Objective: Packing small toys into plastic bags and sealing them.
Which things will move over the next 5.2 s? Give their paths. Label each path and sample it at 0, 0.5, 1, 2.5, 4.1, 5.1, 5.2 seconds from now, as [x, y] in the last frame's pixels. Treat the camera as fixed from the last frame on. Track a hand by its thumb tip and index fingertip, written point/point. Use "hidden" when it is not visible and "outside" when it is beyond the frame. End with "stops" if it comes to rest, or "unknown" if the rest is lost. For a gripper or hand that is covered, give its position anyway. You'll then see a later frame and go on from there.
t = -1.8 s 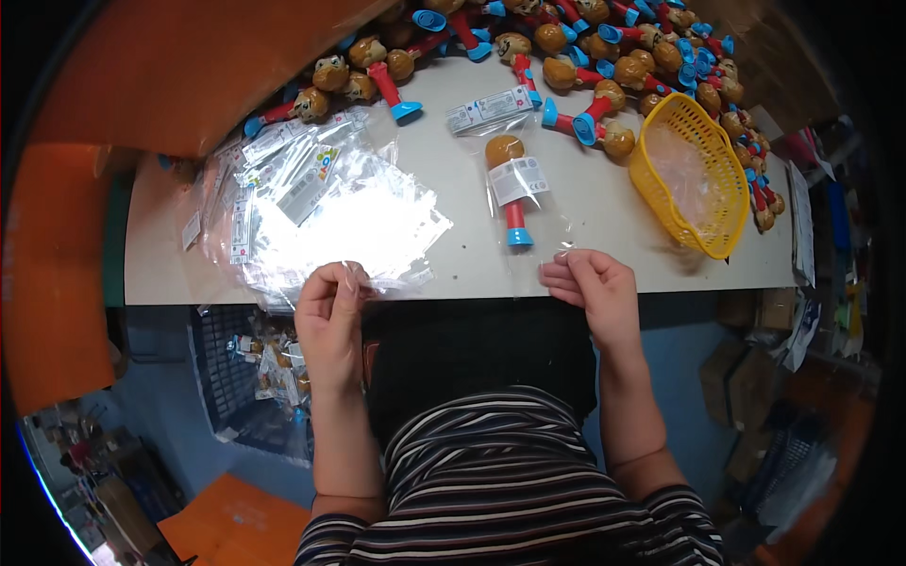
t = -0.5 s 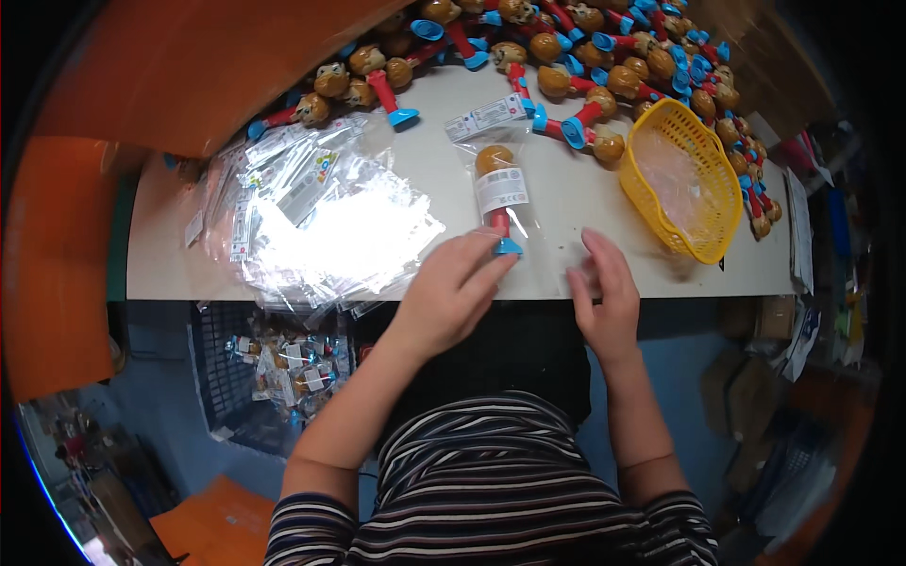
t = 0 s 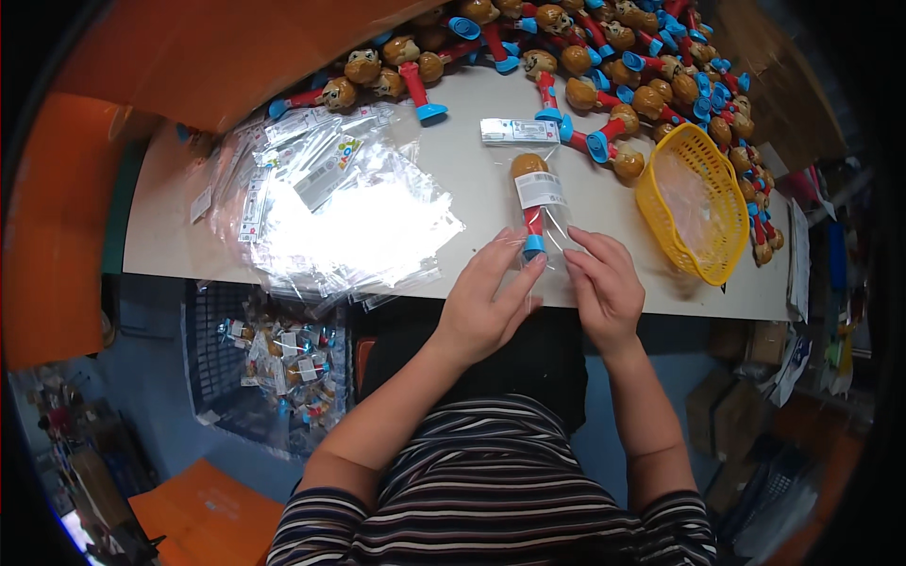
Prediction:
monkey toy in clear bag: [534, 198] [532, 213] [527, 228] [534, 234] [244, 355] hidden hidden
left hand: [530, 297]/[540, 254] [504, 302]/[527, 282] [505, 287]/[496, 293] [512, 312]/[510, 291] [271, 370]/[232, 360] [402, 250]/[396, 247] [408, 250]/[402, 246]
right hand: [567, 269]/[568, 252] [579, 299]/[577, 284] [572, 296]/[569, 292] [574, 297]/[573, 296] [489, 368]/[492, 361] [473, 310]/[466, 305] [476, 298]/[467, 286]

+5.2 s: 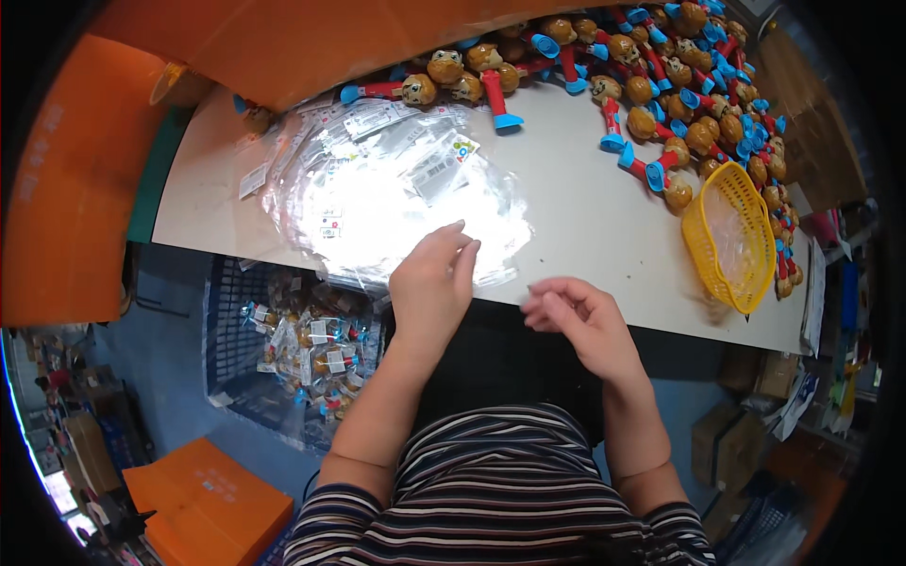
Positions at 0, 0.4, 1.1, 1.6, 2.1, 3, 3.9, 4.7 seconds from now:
red and blue monkey toy: [667, 163] [667, 163] [667, 163] [667, 163] [669, 160] [590, 217] [568, 267] [573, 264]
clear plastic bag with label: hidden [499, 202] [499, 136] [481, 199] [471, 203] [470, 198] [461, 192] [486, 184]
left hand: [476, 252]/[471, 248] [529, 272]/[521, 253] [514, 270]/[518, 233] [512, 267]/[511, 252] [502, 260]/[505, 253] [512, 252]/[511, 246] [511, 243]/[511, 234] [535, 244]/[539, 236]
right hand: [542, 305]/[531, 294] [547, 243]/[534, 246] [533, 247]/[521, 247] [514, 240]/[519, 262] [616, 171]/[622, 150] [615, 242]/[618, 228] [574, 299]/[580, 267] [577, 301]/[581, 270]

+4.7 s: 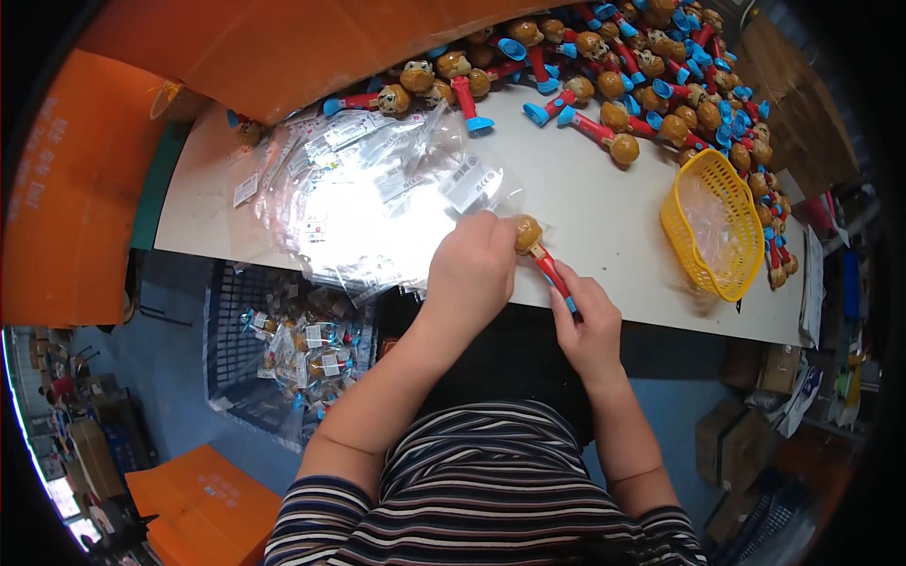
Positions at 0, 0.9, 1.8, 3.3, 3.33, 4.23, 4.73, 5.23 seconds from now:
red and blue monkey toy: [542, 258] [533, 259] [510, 246] [495, 227] [496, 226] [494, 226] [495, 220] [510, 220]
clear plastic bag with label: [456, 184] [473, 196] [490, 219] [493, 216] [494, 216] [497, 215] [501, 209] [511, 209]
left hand: [505, 239]/[508, 231] [525, 265]/[528, 252] [544, 289]/[549, 275] [540, 317]/[537, 302] [540, 318]/[537, 303] [532, 319]/[529, 304] [540, 314]/[539, 299] [518, 321]/[512, 317]
right hand: [553, 296]/[554, 264] [551, 300]/[560, 267] [547, 303]/[563, 280] [551, 294]/[551, 277] [550, 294]/[550, 278] [552, 288]/[551, 278] [551, 285]/[552, 272] [562, 274]/[569, 270]

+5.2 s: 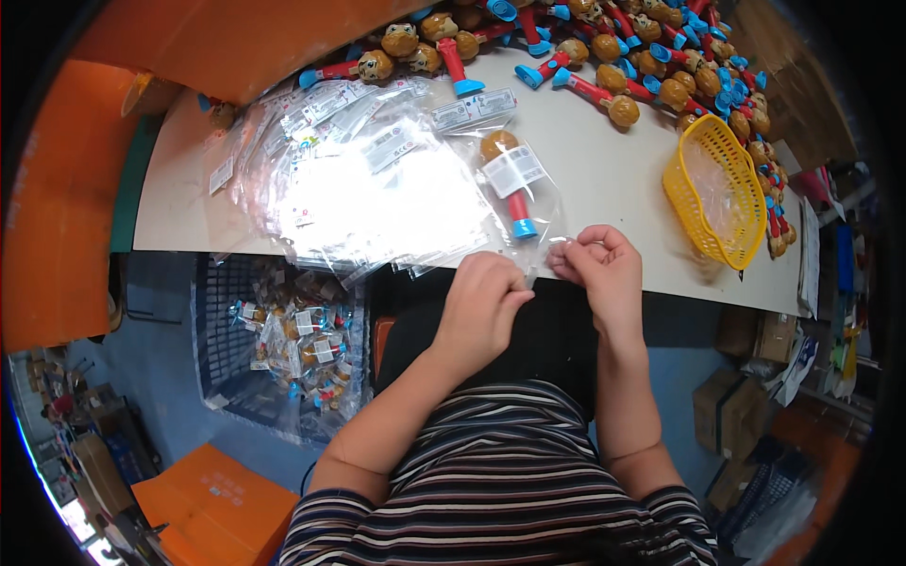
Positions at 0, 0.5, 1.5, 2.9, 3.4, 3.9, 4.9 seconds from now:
red and blue monkey toy: [511, 184] [517, 177] [521, 174] [526, 190] [529, 191] [542, 180] [538, 185]
clear plastic bag with label: [507, 174] [519, 168] [524, 169] [525, 178] [528, 178] [545, 169] [540, 175]
left hand: [521, 294]/[515, 289] [471, 211]/[479, 207] [479, 268]/[528, 227] [503, 269]/[501, 264] [506, 247]/[501, 257] [519, 216]/[515, 216] [514, 229]/[506, 232]
right hand: [564, 241]/[571, 238] [568, 247]/[574, 244] [576, 256]/[579, 238] [583, 255]/[579, 256] [578, 243]/[572, 252] stops

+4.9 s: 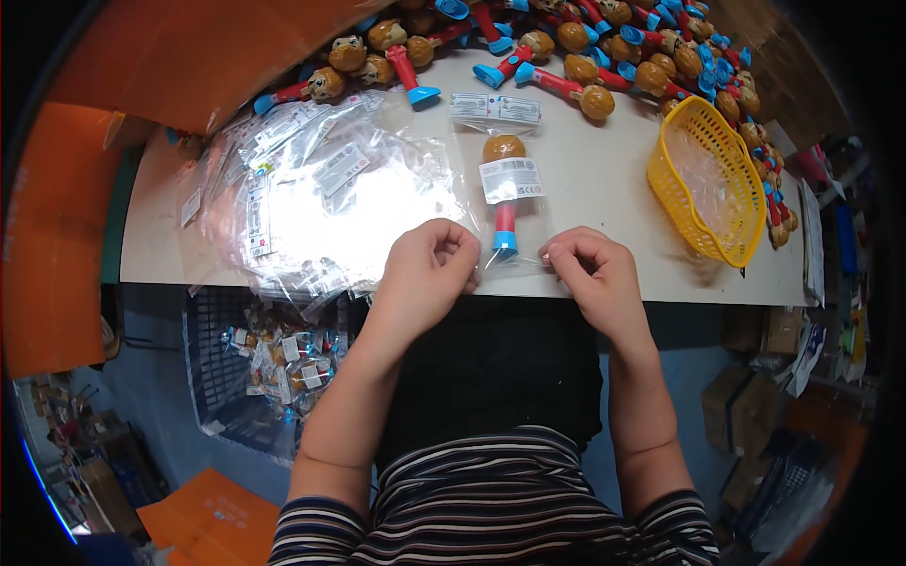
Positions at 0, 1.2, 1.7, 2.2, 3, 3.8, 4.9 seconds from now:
red and blue monkey toy: [505, 194] [519, 195] [308, 293] hidden hidden hidden hidden
clear plastic bag with label: [507, 183] [521, 183] [303, 290] hidden hidden hidden hidden
red and blue monkey toy: [568, 91] [568, 91] [568, 91] [568, 91] [568, 91] [575, 88] [541, 244]
clear plastic bag with label: hidden hidden hidden [361, 179] [394, 183] [442, 173] [452, 166]
left hand: [481, 245]/[475, 249] [521, 225]/[456, 175] [322, 323]/[253, 278] [305, 310]/[282, 285] [443, 251]/[432, 227] [471, 236]/[475, 220] [489, 207]/[489, 197]
right hand: [557, 251]/[550, 260] [551, 269]/[559, 272] [585, 168]/[590, 154] [475, 174]/[481, 174] [457, 212]/[455, 226] [552, 55]/[543, 96] [575, 262]/[559, 283]

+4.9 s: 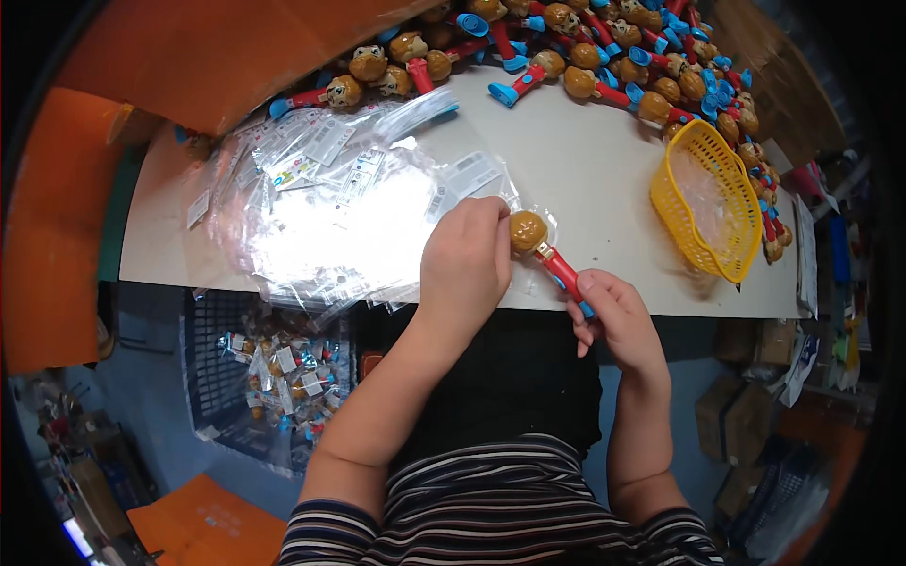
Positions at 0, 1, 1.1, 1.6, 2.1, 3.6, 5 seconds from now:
red and blue monkey toy: [551, 259] [562, 235] [565, 235] [526, 243] [492, 232] [469, 217] [465, 214]
clear plastic bag with label: [467, 181] [524, 165] [518, 155] [476, 190] [467, 215] [462, 209] [464, 202]
left hand: [503, 222]/[503, 212] [548, 261]/[567, 247] [541, 259]/[556, 245] [532, 272]/[543, 258] [541, 289]/[549, 278] [523, 299]/[525, 301] [526, 309]/[527, 295]
right hand: [583, 277]/[566, 296] [586, 262]/[560, 272] [593, 259]/[567, 266] [554, 298]/[563, 270] [542, 284]/[549, 255] [524, 272]/[527, 249] [542, 278]/[539, 258]

